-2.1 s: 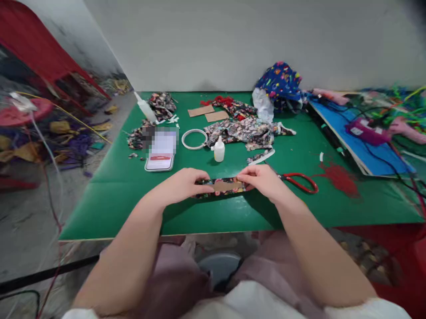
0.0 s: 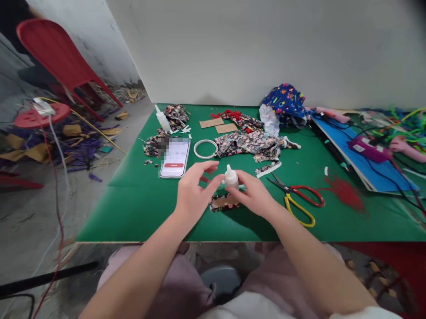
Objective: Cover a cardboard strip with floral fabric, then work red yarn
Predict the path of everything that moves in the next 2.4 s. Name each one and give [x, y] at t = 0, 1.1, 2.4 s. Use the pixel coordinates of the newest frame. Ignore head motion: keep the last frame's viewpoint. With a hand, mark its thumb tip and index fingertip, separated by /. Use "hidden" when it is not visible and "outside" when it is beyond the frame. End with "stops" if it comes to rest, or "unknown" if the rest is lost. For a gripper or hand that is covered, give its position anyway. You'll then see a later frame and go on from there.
small glue bottle with yellow label: [231, 179] [236, 182] [243, 197]
left hand: [220, 175]/[218, 165] [223, 187]/[229, 182] [246, 198]/[247, 172]
right hand: [228, 188]/[225, 177] [240, 186]/[232, 172] [223, 211]/[225, 177]

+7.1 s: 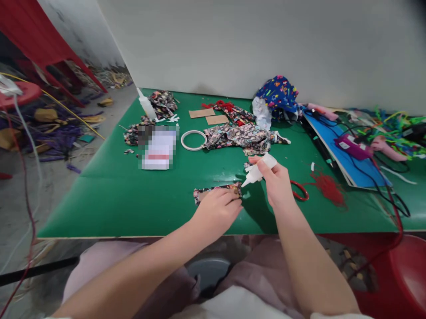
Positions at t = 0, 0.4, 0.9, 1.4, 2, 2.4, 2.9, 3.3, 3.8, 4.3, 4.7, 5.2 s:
small glue bottle with yellow label: [260, 169] [245, 179] [251, 175] [258, 173] [265, 170] [263, 171] [268, 170] [274, 168] [267, 171] [257, 182] [259, 187] [257, 187]
left hand: [242, 206]/[243, 203] [241, 193]/[234, 172] [238, 187]/[230, 169] [242, 192]/[233, 174] [242, 193]/[237, 179] [242, 193]/[238, 177] [238, 189]/[236, 177] [147, 136]/[148, 137] [119, 142]/[113, 136] [128, 141]/[115, 128] [209, 186]/[216, 172] [228, 204]/[236, 192]
right hand: [256, 161]/[252, 160] [243, 169]/[233, 167] [249, 162]/[241, 175] [261, 158]/[247, 170] [273, 155]/[256, 167] [268, 157]/[254, 169] [281, 153]/[259, 166] [275, 156]/[263, 163] [266, 160]/[257, 165] [247, 180]/[249, 182] [250, 185]/[251, 187] [248, 186]/[249, 186]

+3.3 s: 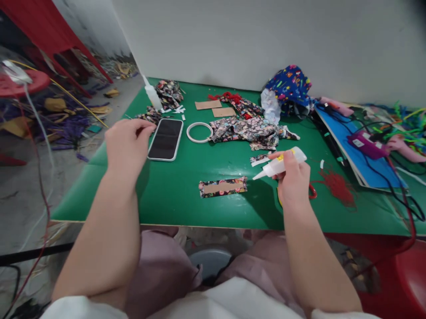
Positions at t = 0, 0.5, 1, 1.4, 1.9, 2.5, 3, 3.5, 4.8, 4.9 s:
small glue bottle with yellow label: [283, 163] [276, 166] [264, 177] [265, 182] [264, 182] [263, 182] [263, 181] [262, 180] [261, 172] [259, 171]
left hand: [154, 125]/[154, 126] [126, 131]/[120, 125] [134, 130]/[121, 116] [215, 179]/[221, 165] [233, 198]/[241, 187] [231, 199]/[241, 187] [231, 198]/[240, 187] stops
right hand: [286, 151]/[271, 158] [276, 154]/[265, 159] [254, 174]/[256, 177] [256, 180]/[257, 181] [255, 181]/[255, 181] [254, 181]/[255, 181] [253, 181]/[254, 181] [252, 178]/[254, 179] [252, 169]/[255, 172] [250, 168]/[253, 171]

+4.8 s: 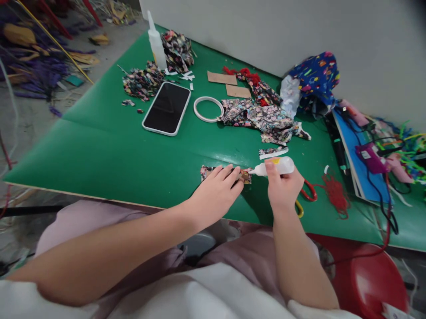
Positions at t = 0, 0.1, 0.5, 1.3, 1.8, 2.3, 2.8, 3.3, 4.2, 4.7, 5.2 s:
small glue bottle with yellow label: [274, 167] [271, 165] [269, 163] [269, 166] [270, 169] [272, 175] [275, 179] [280, 182] [273, 181] [272, 180] [271, 176]
right hand: [265, 162]/[265, 166] [263, 160]/[263, 164] [260, 159]/[261, 163] [261, 161]/[261, 168] [261, 164]/[261, 169] [261, 171]/[262, 172] [264, 176]/[265, 175] [269, 180]/[269, 177] [261, 180]/[262, 177] [260, 178]/[262, 176] [259, 175]/[262, 172]

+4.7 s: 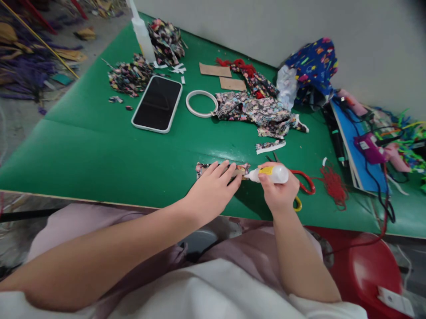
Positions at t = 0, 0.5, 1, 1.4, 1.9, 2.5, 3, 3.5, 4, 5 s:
small glue bottle with yellow label: [269, 175] [268, 171] [268, 167] [268, 164] [266, 160] [268, 164] [268, 169] [273, 173] [277, 172] [274, 170]
right hand: [256, 173]/[259, 171] [256, 170]/[258, 167] [256, 166]/[258, 165] [257, 162]/[259, 161] [256, 159]/[258, 159] [258, 162]/[259, 163] [256, 167]/[258, 167] [260, 171]/[262, 170] [263, 170]/[264, 169] [254, 169]/[258, 167]

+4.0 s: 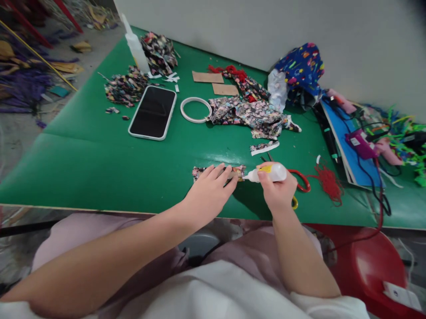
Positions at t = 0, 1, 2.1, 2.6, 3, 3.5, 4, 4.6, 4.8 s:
floral fabric-covered cardboard strip: [220, 174] [220, 173] [220, 173] [230, 174] [225, 174] [212, 163] [238, 168] [269, 181] [269, 184]
small glue bottle with yellow label: [268, 173] [265, 170] [265, 161] [302, 143] [293, 140] [270, 146] [298, 142] stops
left hand: [226, 189]/[238, 177] [227, 188]/[237, 178] [226, 189]/[234, 181] [223, 181]/[235, 169] [221, 181]/[232, 166] [217, 172]/[210, 169] [260, 179]/[243, 166] [282, 199]/[265, 177] [281, 200]/[265, 177]
right hand: [257, 171]/[259, 170] [249, 171]/[253, 168] [249, 160]/[251, 160] [296, 143]/[286, 144] [267, 146]/[281, 130] [249, 155]/[263, 130] [278, 152]/[299, 126] [380, 151]/[280, 142] [393, 155]/[282, 142]

